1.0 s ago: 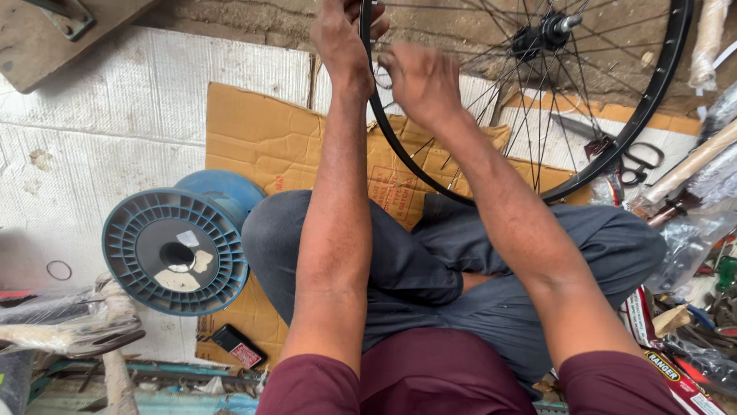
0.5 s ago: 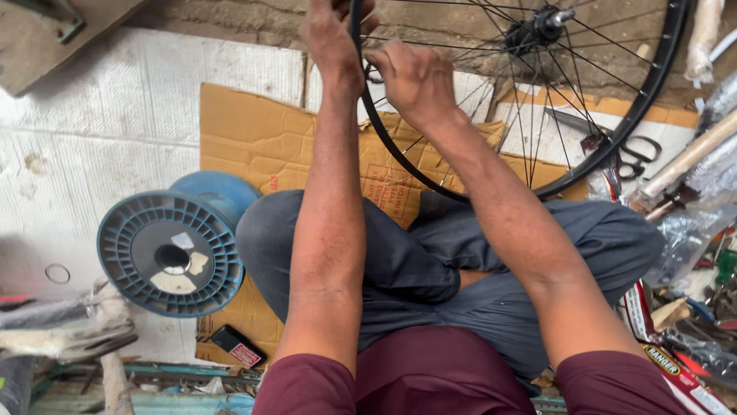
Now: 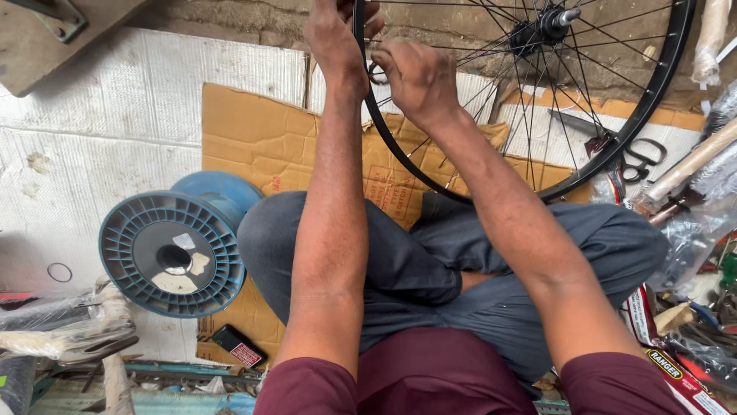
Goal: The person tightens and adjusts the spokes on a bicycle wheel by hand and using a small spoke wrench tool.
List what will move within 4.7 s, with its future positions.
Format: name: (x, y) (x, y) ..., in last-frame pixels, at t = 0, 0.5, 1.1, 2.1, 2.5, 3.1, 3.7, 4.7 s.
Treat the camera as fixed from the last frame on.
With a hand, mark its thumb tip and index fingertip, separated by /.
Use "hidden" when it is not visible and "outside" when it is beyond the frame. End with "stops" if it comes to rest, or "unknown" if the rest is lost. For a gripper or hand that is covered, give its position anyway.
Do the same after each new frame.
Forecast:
small metal spoke wrench: (378, 71) (381, 72) (381, 73) (384, 75) (381, 67) (382, 72) (384, 78) (427, 107)
left hand: outside outside outside outside outside outside outside outside/(367, 21)
right hand: (370, 56)/(381, 45) (380, 71)/(380, 56) (379, 82)/(388, 71) (386, 81)/(384, 65) (381, 85)/(377, 53) (384, 90)/(382, 61) (380, 90)/(372, 56) (424, 115)/(435, 112)

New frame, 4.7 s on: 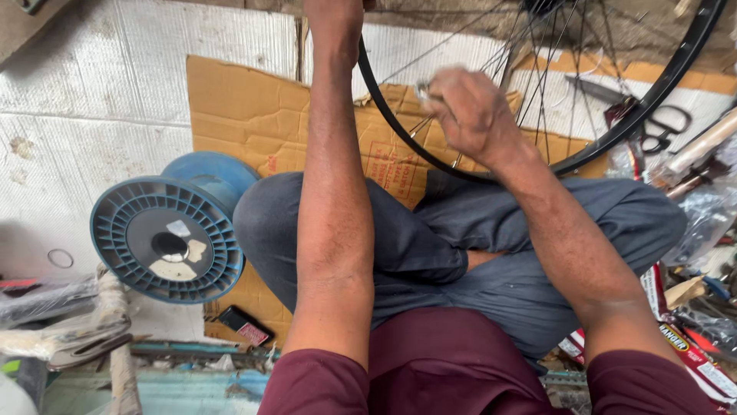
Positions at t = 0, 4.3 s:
small metal spoke wrench: (426, 91) (387, 84)
right hand: (422, 100)/(435, 96) (392, 98)/(389, 73)

